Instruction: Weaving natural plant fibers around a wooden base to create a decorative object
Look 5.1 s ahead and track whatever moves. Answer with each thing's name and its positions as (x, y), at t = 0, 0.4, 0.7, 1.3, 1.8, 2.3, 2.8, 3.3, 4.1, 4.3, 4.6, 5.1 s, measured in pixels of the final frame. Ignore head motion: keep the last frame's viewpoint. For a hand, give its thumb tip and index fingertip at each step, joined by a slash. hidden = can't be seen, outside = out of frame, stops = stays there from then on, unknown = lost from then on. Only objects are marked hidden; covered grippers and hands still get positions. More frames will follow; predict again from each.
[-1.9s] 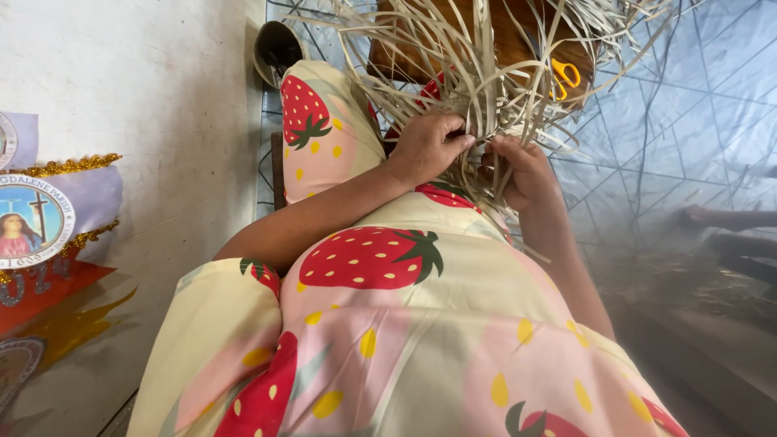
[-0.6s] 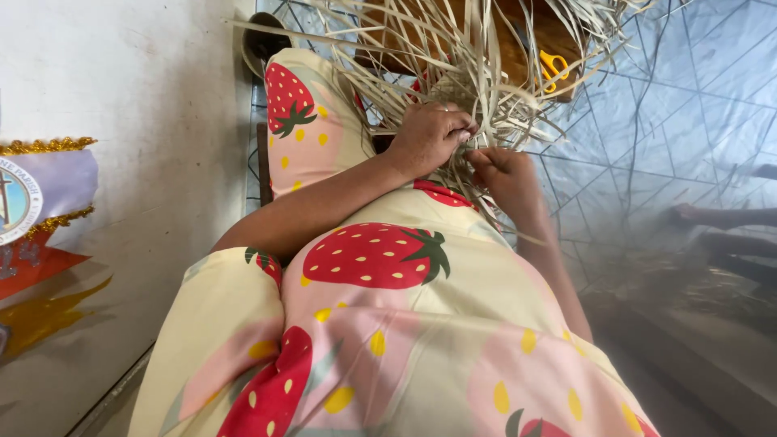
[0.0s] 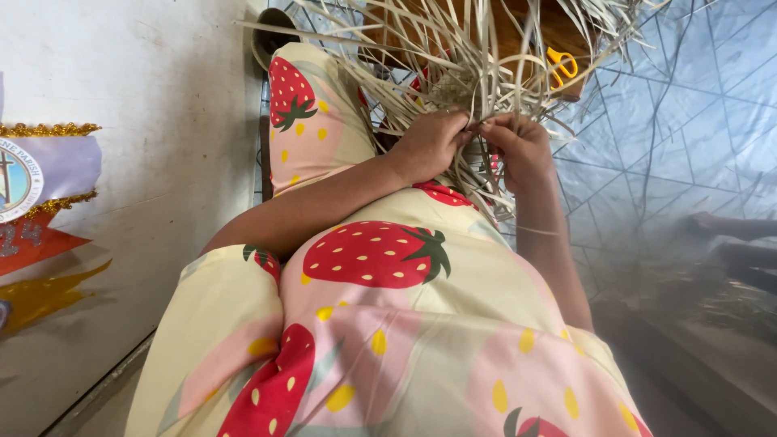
left hand: (473, 133)/(458, 138) (471, 136)/(457, 138) (467, 137)/(472, 121) (464, 129)/(465, 120) (458, 123)/(453, 127) (457, 125)/(453, 131) (457, 123)/(440, 136) (456, 124)/(445, 133) (457, 121)/(434, 139) (457, 122)/(439, 139) (469, 135)/(452, 145) (464, 144)/(471, 132)
right hand: (476, 129)/(479, 126) (498, 138)/(509, 128) (481, 123)/(482, 101) (471, 118)/(466, 108) (468, 133)/(478, 128) (531, 129)/(530, 126) (473, 110)/(480, 105) (473, 113)/(472, 106) (473, 147)/(474, 140) (466, 143)/(469, 138) (473, 154)/(482, 148) (477, 110)/(472, 110)

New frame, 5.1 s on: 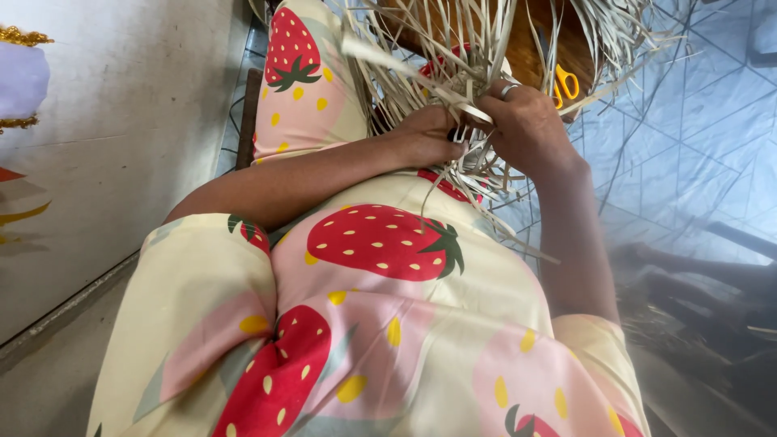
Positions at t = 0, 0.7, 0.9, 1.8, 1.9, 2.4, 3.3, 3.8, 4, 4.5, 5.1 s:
woven palm-strip piece with loose ends: (467, 103) (474, 97) (469, 92) (513, 84) (516, 84) (520, 97) (490, 98) (474, 82) (469, 84) (489, 80) (502, 91)
left hand: (468, 149)/(476, 138) (466, 132)/(466, 128) (465, 135)/(463, 125) (489, 114)/(489, 99) (491, 112)/(494, 109) (503, 112)/(518, 101) (449, 121)/(451, 109) (445, 103)/(441, 100) (441, 98)/(437, 94) (445, 93)/(472, 80) (488, 119)/(452, 107)
right hand: (488, 117)/(484, 116) (503, 119)/(512, 117) (477, 125)/(476, 110) (645, 185)/(711, 103) (567, 247)/(553, 237) (446, 162)/(466, 164) (437, 167)/(453, 162) (464, 110)/(475, 54) (462, 118)/(486, 58) (496, 102)/(519, 96) (434, 144)/(449, 150)

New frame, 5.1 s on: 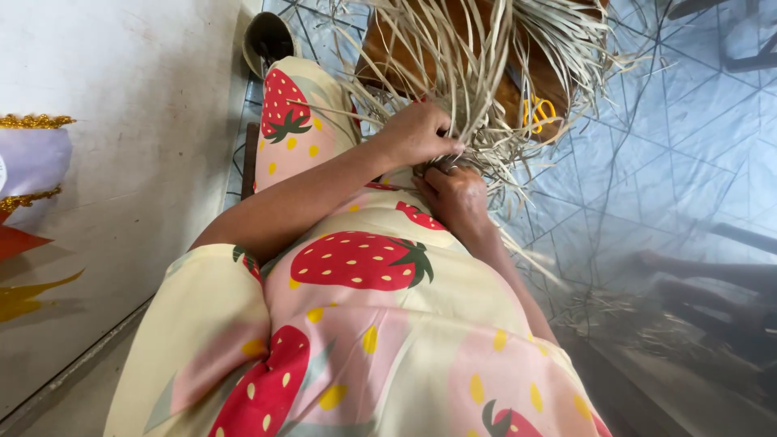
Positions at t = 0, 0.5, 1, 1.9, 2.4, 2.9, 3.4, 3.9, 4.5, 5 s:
woven palm-strip piece with loose ends: (474, 127) (460, 121) (457, 130) (454, 136) (455, 137) (448, 139) (451, 134) (456, 136) (453, 136) (444, 138)
left hand: (463, 153)/(430, 145) (462, 123)/(451, 124) (465, 147)/(446, 150) (450, 146)/(419, 153) (437, 150)/(427, 138) (449, 158)/(443, 154) (447, 149)/(436, 151) (450, 153)/(435, 136) (445, 156)/(426, 152) (443, 157)/(443, 153)
right hand: (417, 179)/(431, 183) (440, 164)/(450, 170) (466, 144)/(467, 108) (458, 175)/(461, 169) (450, 161)/(443, 173) (459, 152)/(463, 151) (452, 172)/(460, 174) (441, 180)/(448, 185) (454, 173)/(455, 175) (450, 152)/(456, 146)

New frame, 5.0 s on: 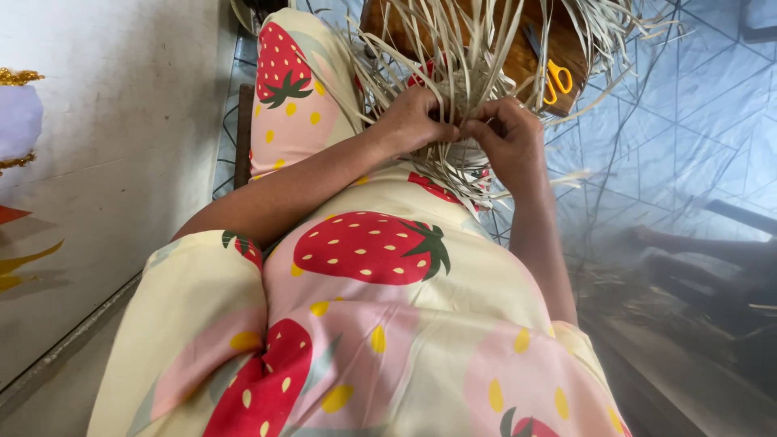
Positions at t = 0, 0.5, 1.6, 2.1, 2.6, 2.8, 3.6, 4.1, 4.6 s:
woven palm-strip piece with loose ends: (461, 109) (457, 109) (446, 115) (444, 119) (444, 118) (441, 123) (439, 118) (444, 114) (450, 113)
left hand: (459, 131)/(458, 127) (461, 133)/(461, 121) (436, 127)/(432, 128) (435, 125)/(433, 126) (428, 140)/(398, 130) (413, 118)/(410, 118) (445, 137)/(437, 136) (446, 139)/(442, 137) (456, 127)/(431, 137)
right hand: (468, 125)/(474, 119) (469, 110)/(481, 107) (459, 137)/(450, 137) (460, 140)/(454, 138) (456, 142)/(454, 152) (461, 141)/(461, 153) (450, 127)/(454, 136) (449, 126)/(456, 120) (443, 178)/(446, 174)

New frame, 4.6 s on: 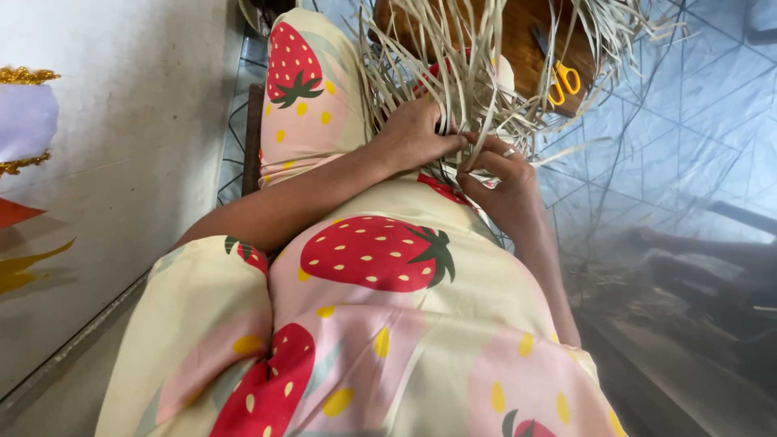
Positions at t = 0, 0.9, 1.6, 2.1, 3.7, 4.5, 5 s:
woven palm-strip piece with loose ends: (466, 112) (473, 126) (471, 153) (460, 149) (478, 169) (450, 150) (457, 154)
left hand: (472, 126)/(447, 136) (469, 150)/(439, 152) (457, 155)/(439, 156) (443, 163)/(425, 157) (453, 157)/(448, 147) (445, 165)/(432, 163) (446, 166)/(410, 161)
right hand: (458, 177)/(461, 172) (466, 177)/(471, 167) (496, 149)/(525, 147) (463, 157)/(463, 148) (495, 199)/(485, 193) (457, 135)/(468, 133) (465, 184)/(465, 193)

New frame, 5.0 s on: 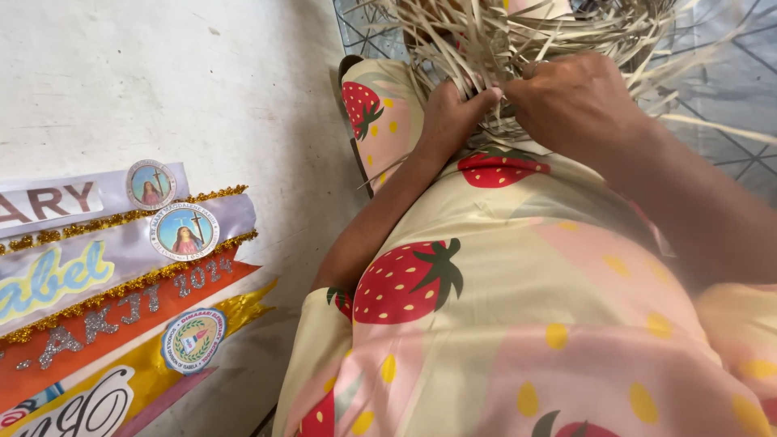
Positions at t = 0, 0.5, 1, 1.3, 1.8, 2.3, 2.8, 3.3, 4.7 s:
woven palm-strip piece with loose ends: (495, 73) (502, 86) (510, 83) (508, 86) (507, 83) (509, 77) (511, 84) stops
left hand: (497, 92)/(458, 110) (500, 106)/(495, 90) (497, 98)/(493, 96) (501, 106)/(493, 105) (504, 103)/(490, 105) (493, 92)/(487, 90) (500, 97)/(490, 92) (489, 102)/(480, 99) (501, 88)/(498, 84)
right hand: (518, 94)/(528, 104) (521, 54)/(513, 63) (530, 53)/(537, 52) (511, 59)/(515, 58) (519, 44)/(521, 50) (511, 121)/(500, 119) (517, 75)/(507, 72) (524, 87)/(517, 83) (514, 71)/(518, 67)

